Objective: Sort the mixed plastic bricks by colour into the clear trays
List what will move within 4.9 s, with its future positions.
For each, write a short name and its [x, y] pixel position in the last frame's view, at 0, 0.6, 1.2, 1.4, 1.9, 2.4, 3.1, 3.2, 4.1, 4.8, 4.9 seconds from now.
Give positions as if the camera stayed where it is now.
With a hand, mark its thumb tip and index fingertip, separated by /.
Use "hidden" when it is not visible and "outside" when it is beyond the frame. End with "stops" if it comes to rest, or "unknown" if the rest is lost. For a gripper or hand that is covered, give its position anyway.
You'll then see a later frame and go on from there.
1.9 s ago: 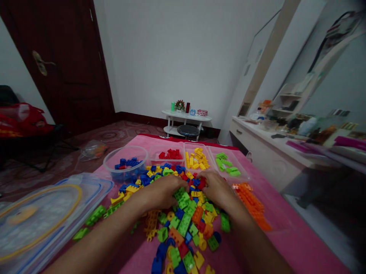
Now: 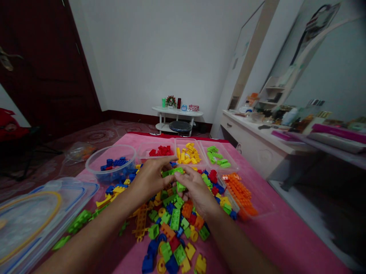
bunch of green bricks: [177, 176] [220, 144] hidden hidden hidden hidden hidden hidden hidden hidden hidden
small yellow bricks: hidden hidden hidden hidden [161, 192] [167, 181] [179, 173] [178, 174] hidden hidden hidden
left hand: [174, 174]/[179, 159] [176, 180]/[180, 172] [165, 174]/[169, 173] [158, 180]/[161, 178] [158, 201]/[168, 190] [170, 189]/[165, 182] [188, 177]/[188, 182] [188, 177]/[189, 184] [194, 203]/[198, 187] [176, 181]/[179, 180] [159, 179]/[163, 177]
right hand: [177, 172]/[175, 169] [213, 142]/[214, 143] [194, 189]/[193, 181] [192, 193]/[186, 183] [190, 191]/[182, 185] [198, 191]/[199, 183] [182, 187]/[178, 170] [180, 189]/[174, 172] [219, 177]/[211, 173] [191, 192]/[190, 189] [190, 192]/[190, 190]

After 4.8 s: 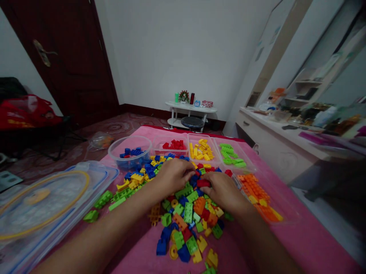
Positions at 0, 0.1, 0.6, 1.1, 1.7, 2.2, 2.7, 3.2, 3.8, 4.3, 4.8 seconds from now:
bunch of red bricks: [204, 183] [204, 183] [205, 180] [202, 179] [205, 171] [192, 174] hidden hidden hidden hidden hidden
small red brick: hidden hidden hidden hidden hidden hidden hidden hidden hidden [197, 178] [197, 167]
left hand: [191, 175]/[193, 174] [173, 171]/[177, 170] [157, 189]/[163, 189] [166, 177]/[167, 177] [187, 179]/[194, 179] [192, 161]/[199, 165] [182, 128]/[181, 132] [191, 164]/[193, 161] [193, 173]/[197, 162] [189, 178]/[192, 175] [196, 166]/[199, 167]
right hand: [204, 187]/[204, 185] [203, 188]/[203, 185] [204, 184]/[202, 182] [200, 185]/[198, 181] [202, 174]/[199, 166] [197, 171]/[196, 160] [208, 174]/[203, 172] [203, 206]/[196, 192] [223, 173]/[221, 168] [199, 183]/[193, 175] [197, 174]/[195, 164]

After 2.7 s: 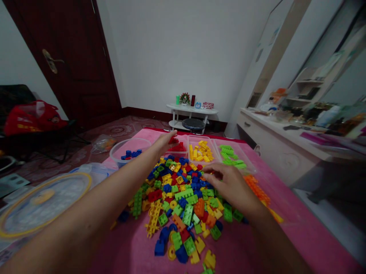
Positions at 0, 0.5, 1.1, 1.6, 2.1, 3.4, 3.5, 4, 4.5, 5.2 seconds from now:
small red brick: hidden hidden hidden [196, 180] [195, 169] hidden hidden hidden hidden hidden
left hand: [180, 130]/[180, 134] [189, 166]/[192, 163] [192, 175]/[195, 164] [187, 179]/[191, 177] [194, 168]/[197, 169] [192, 181]/[197, 181] stops
right hand: [206, 175]/[200, 173] [200, 207]/[194, 194] [221, 174]/[219, 169] [197, 185]/[192, 177] [194, 175]/[193, 166] [264, 204]/[258, 196] [261, 207]/[253, 197] [264, 205]/[259, 207] [259, 208]/[252, 203] [270, 209]/[256, 201]

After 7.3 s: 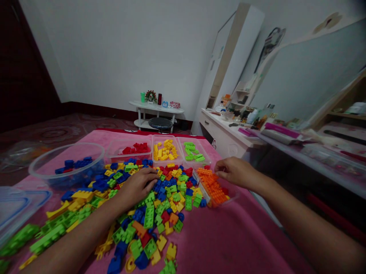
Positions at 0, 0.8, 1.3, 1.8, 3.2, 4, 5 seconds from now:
small yellow brick: hidden hidden [161, 175] [163, 168] hidden hidden hidden
left hand: [156, 180]/[161, 179] [155, 180]/[161, 179] [162, 182]/[163, 162] [158, 178]/[161, 165] [95, 140]/[98, 137] [128, 193]/[135, 186] [148, 174]/[149, 174]
right hand: [220, 173]/[218, 175] [175, 177]/[174, 171] [158, 167]/[156, 167] [159, 170]/[158, 167] [87, 251]/[88, 239] [163, 185]/[159, 185] [176, 192]/[167, 190]

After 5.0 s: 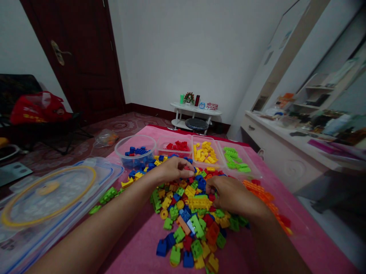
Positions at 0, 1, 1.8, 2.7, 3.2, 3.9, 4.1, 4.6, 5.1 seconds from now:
small bunch of red bricks: hidden hidden hidden hidden hidden hidden [185, 161] [184, 165] [190, 167]
left hand: [195, 174]/[194, 173] [188, 155]/[189, 159] [192, 172]/[202, 170] [202, 160]/[201, 167] [207, 168]/[203, 170] [175, 150]/[175, 145] [184, 165]/[191, 157] [180, 161]/[185, 162] unknown
right hand: [220, 200]/[209, 195] [212, 163]/[208, 163] [201, 191]/[199, 173] [208, 176]/[200, 165] [206, 177]/[201, 167] [206, 178]/[203, 173] [200, 182]/[196, 174] [190, 187]/[189, 185] [200, 183]/[195, 184]

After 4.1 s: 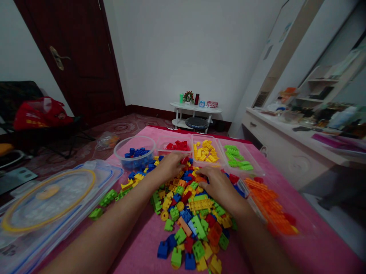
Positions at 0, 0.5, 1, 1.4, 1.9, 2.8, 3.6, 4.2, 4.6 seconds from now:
small bunch of red bricks: [185, 161] [184, 165] [190, 167] [195, 169] hidden hidden hidden hidden hidden
left hand: [184, 165]/[191, 156] [180, 161]/[185, 162] unknown
right hand: [201, 182]/[197, 173] [190, 188]/[189, 185] [200, 183]/[196, 184] [202, 169]/[198, 165] [209, 163]/[206, 164] [204, 167]/[200, 168] [197, 173]/[192, 174] stops

